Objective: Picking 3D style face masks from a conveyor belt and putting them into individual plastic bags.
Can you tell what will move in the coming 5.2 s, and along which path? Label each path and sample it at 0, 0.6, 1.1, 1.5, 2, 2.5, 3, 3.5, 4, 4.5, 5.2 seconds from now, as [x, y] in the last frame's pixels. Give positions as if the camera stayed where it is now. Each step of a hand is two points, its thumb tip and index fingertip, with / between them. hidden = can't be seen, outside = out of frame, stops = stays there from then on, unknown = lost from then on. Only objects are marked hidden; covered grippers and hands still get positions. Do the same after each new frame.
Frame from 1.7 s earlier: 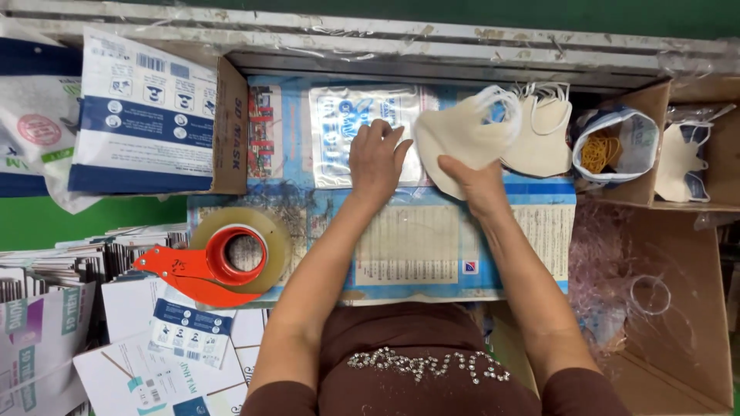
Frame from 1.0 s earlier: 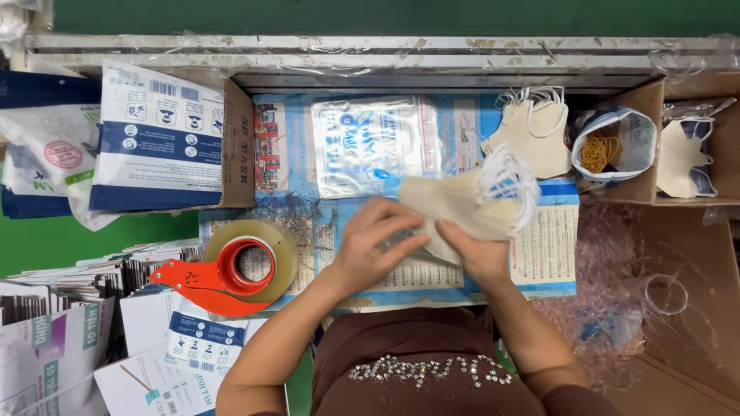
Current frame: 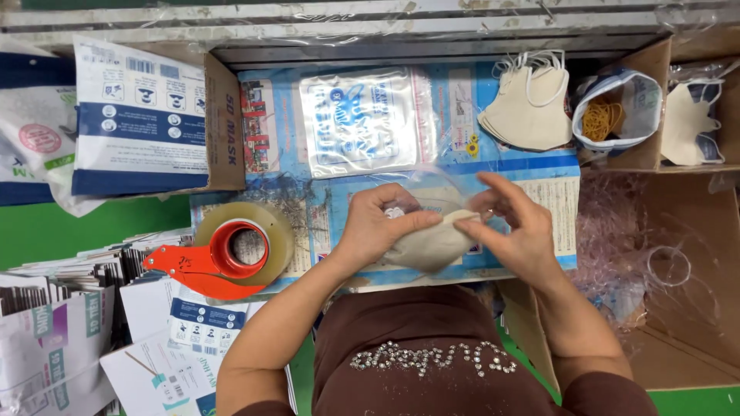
stack of cream face masks: [432, 239] [441, 273] [444, 244] [457, 265] [456, 292] [451, 294] [306, 9] hidden hidden hidden hidden
clear printed plastic bag: [432, 228] [438, 259] [438, 232] [452, 252] [452, 279] [449, 289] [300, 15] hidden hidden hidden hidden
left hand: [432, 221]/[417, 216] [435, 240]/[438, 202] [427, 232]/[424, 188] [440, 226]/[452, 211] [430, 245]/[448, 229] [397, 266]/[410, 271] [263, 88]/[246, 71] [446, 189]/[449, 179] [435, 195]/[439, 185] [452, 199]/[456, 190] [450, 205]/[452, 199]
right hand: [463, 225]/[479, 176] [444, 209]/[444, 188] [610, 170]/[605, 170] [620, 268]/[621, 266] [490, 246]/[485, 239] [499, 268]/[489, 257] [508, 194]/[507, 181] [504, 140]/[501, 120] outside outside outside

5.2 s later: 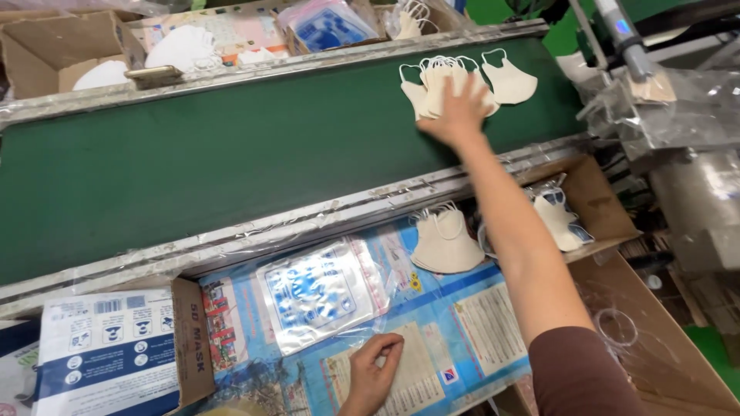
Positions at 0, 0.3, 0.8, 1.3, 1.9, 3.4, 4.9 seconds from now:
stack of cream face masks: [449, 92] [432, 87] [343, 339] [372, 388] outside [348, 275] outside
clear printed plastic bag: [321, 294] [321, 294] [321, 294] [321, 294] [321, 294] [285, 302] outside
left hand: [398, 345]/[398, 338] [394, 348]/[394, 343] [338, 362]/[327, 339] outside/[343, 390] outside/[376, 408] [313, 288]/[310, 285] outside/[373, 395]
right hand: [420, 127]/[449, 73] [435, 113]/[430, 95] [385, 358]/[376, 297] [390, 397]/[381, 354] [377, 411]/[366, 363] [350, 298]/[349, 273] outside/[391, 407]

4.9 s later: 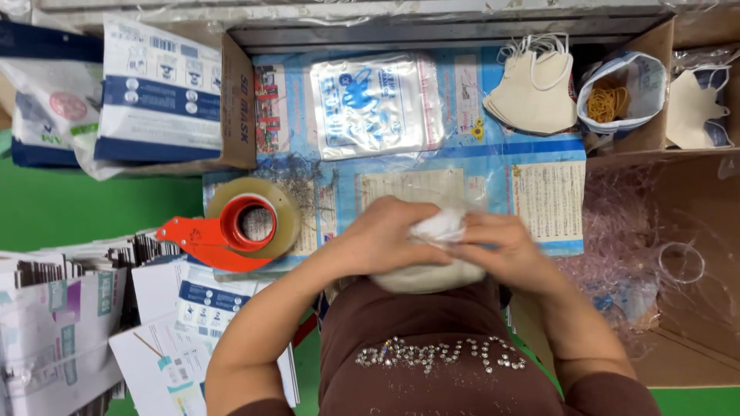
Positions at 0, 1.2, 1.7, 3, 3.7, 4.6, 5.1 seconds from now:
stack of cream face masks: [430, 252] [467, 260] [455, 273] [470, 281] outside [110, 121] hidden
clear printed plastic bag: [428, 245] [460, 245] [453, 256] [468, 277] outside [112, 124] hidden
green woven sack with cardboard lining: hidden hidden hidden hidden outside [67, 69] [87, 65]
left hand: [449, 257]/[442, 223] [444, 237]/[436, 228] [449, 243]/[440, 184] [402, 242]/[414, 250] [35, 28]/[28, 43] [130, 179]/[142, 181] [143, 219]/[152, 225]
right hand: [461, 252]/[453, 240] [605, 160]/[618, 152] [454, 204]/[451, 180] [525, 226]/[515, 230] [423, 139]/[418, 131] [148, 115]/[115, 73] outside

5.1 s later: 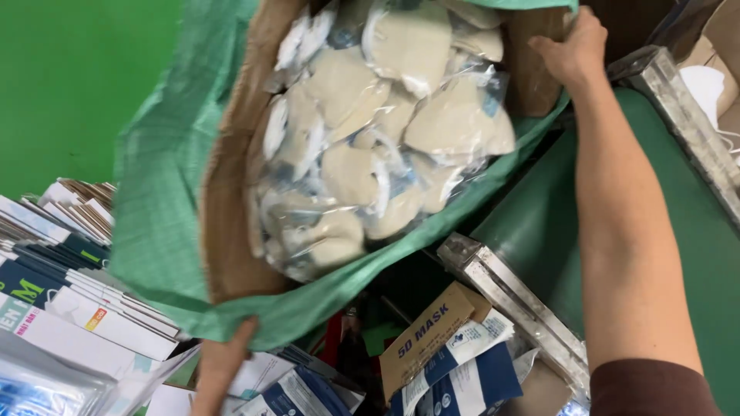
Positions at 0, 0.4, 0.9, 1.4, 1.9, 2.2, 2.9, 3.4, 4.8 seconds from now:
green woven sack with cardboard lining: [353, 156] [287, 171] [365, 152] [337, 133] [351, 132] [385, 162] [327, 147] [377, 155] [358, 114]
left hand: [253, 318]/[247, 317] [255, 286]/[242, 273] [320, 325]/[301, 311] [427, 269]/[426, 269] [204, 161]/[167, 153] [253, 221]/[249, 215] [253, 218]/[256, 217] [237, 208]/[224, 218] [520, 213]/[540, 202]
right hand: [536, 40]/outside [486, 120]/[493, 114] [572, 58]/[606, 20] [609, 43]/[609, 33] [579, 50]/[579, 32] outside [607, 7]/outside [623, 23]/outside [702, 50]/[729, 21]

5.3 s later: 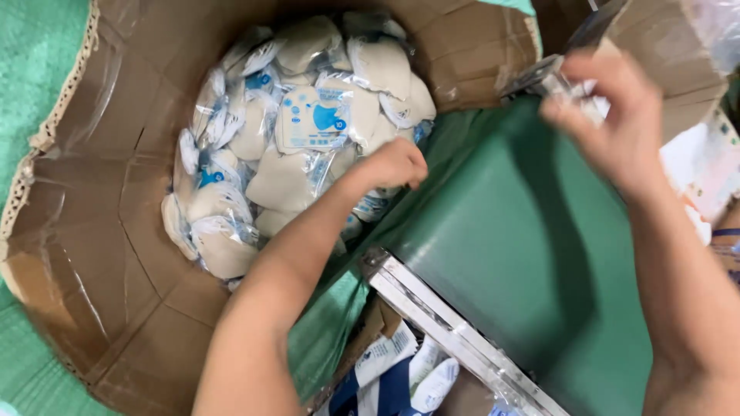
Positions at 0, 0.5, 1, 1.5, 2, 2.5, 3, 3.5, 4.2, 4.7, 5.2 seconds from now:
left hand: [421, 174]/[422, 174] [594, 385]/[609, 357] outside outside outside outside outside outside outside outside outside
right hand: [546, 109]/[569, 80] outside [607, 388]/[664, 385] [653, 325]/[668, 303] outside outside outside outside outside outside outside

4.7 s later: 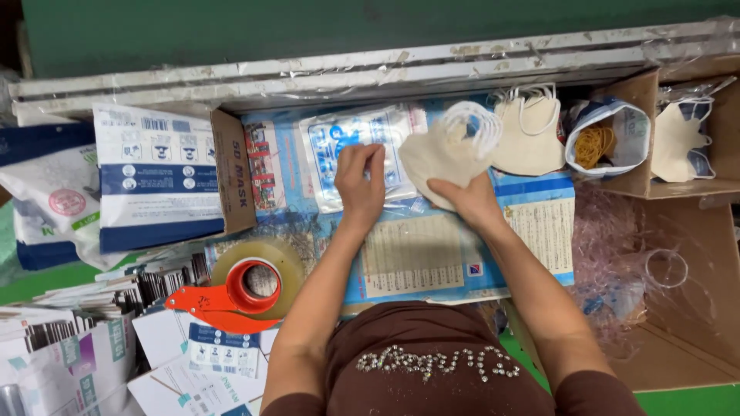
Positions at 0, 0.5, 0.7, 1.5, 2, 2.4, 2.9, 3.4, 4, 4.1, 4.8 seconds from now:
stack of cream face masks: [449, 155] [466, 221] [460, 259] [431, 269] [453, 319] [449, 308] [446, 315] [436, 285] [485, 308] [488, 311] [472, 292]
clear printed plastic bag: [361, 157] [405, 247] [422, 272] [439, 265] [450, 301] [447, 293] [445, 299] [432, 275] [485, 296] [488, 299] [470, 288]
left hand: [381, 151]/[380, 148] [412, 251]/[396, 221] [425, 284]/[417, 258] [427, 258]/[418, 257] [444, 279]/[437, 218] [441, 285]/[437, 225] [435, 278]/[422, 219] [412, 260]/[421, 231] [476, 268]/[491, 249] [488, 278]/[503, 257] [430, 288]/[433, 280]
right hand: [433, 182]/[441, 157] [434, 245]/[444, 217] [435, 285]/[436, 253] [484, 251]/[510, 210] [454, 247]/[457, 224] [450, 237]/[454, 225] [435, 237]/[437, 220] outside/[738, 318] [543, 280]/[537, 253] [522, 276]/[514, 251] [527, 246]/[529, 230]

